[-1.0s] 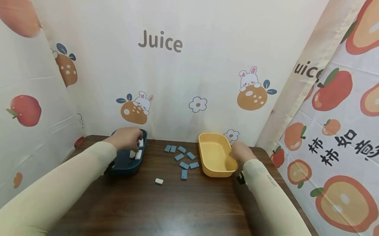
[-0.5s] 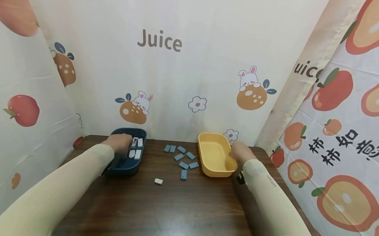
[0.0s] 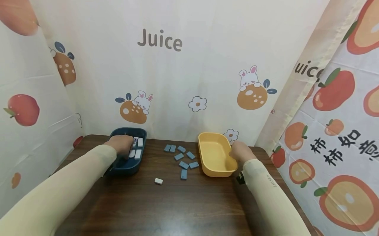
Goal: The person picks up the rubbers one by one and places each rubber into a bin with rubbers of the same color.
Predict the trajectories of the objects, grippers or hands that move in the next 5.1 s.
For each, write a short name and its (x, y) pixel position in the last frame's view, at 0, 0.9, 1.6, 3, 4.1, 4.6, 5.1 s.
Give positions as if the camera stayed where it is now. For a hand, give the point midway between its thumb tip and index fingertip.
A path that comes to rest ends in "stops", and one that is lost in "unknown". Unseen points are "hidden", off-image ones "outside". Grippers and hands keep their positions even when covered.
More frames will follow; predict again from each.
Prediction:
left hand: (128, 155) (163, 175) (161, 182) (122, 150) (143, 151) stops
right hand: (234, 157) (234, 157) (234, 156) (235, 156) (233, 157) (223, 146) (183, 156)

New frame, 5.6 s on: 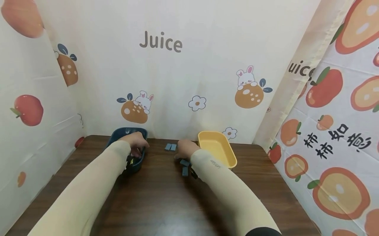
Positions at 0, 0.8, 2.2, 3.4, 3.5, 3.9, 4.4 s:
blue rubber: (178, 157) (178, 157) hidden hidden hidden (203, 144) (203, 144)
left hand: (145, 148) (146, 145) (142, 162) stops
right hand: (177, 159) (178, 157) (205, 139) (204, 144) (203, 144) (200, 133) (175, 146)

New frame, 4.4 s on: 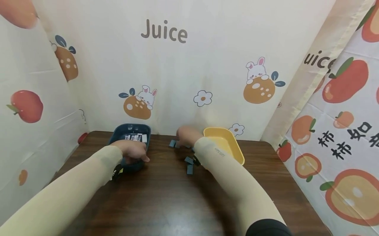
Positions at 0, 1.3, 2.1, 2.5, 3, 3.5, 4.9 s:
blue rubber: (178, 144) (202, 131) (214, 140) stops
right hand: (179, 144) (202, 131) (214, 140) (216, 143) (214, 144) (210, 136) (175, 145)

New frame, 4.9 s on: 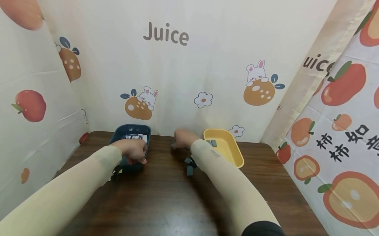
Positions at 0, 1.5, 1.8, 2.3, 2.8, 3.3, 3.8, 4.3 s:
blue rubber: (173, 146) (218, 142) stops
blue rubber: (187, 145) (187, 145) (187, 145) (187, 145) (187, 145) (187, 145) (185, 147) (207, 129)
right hand: (175, 146) (222, 144) (222, 146) (218, 138) (190, 137) (185, 147) (185, 148) (207, 131)

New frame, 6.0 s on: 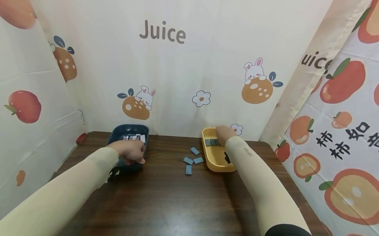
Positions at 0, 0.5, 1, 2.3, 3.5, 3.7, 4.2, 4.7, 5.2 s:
blue rubber: (188, 161) (188, 161) (188, 161) (210, 139) (209, 149) stops
right hand: (220, 138) (192, 146) (187, 162) (209, 142) (209, 151) (210, 147) (191, 147) (187, 166) (190, 171)

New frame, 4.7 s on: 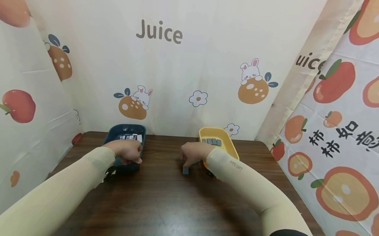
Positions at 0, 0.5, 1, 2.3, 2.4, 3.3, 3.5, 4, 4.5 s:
blue rubber: (185, 170) (185, 170) (187, 155) (211, 149) (211, 149) hidden hidden hidden hidden
right hand: (184, 166) (187, 170) (186, 158) (215, 151) (215, 150) (190, 149) (190, 150) (191, 151) (188, 149)

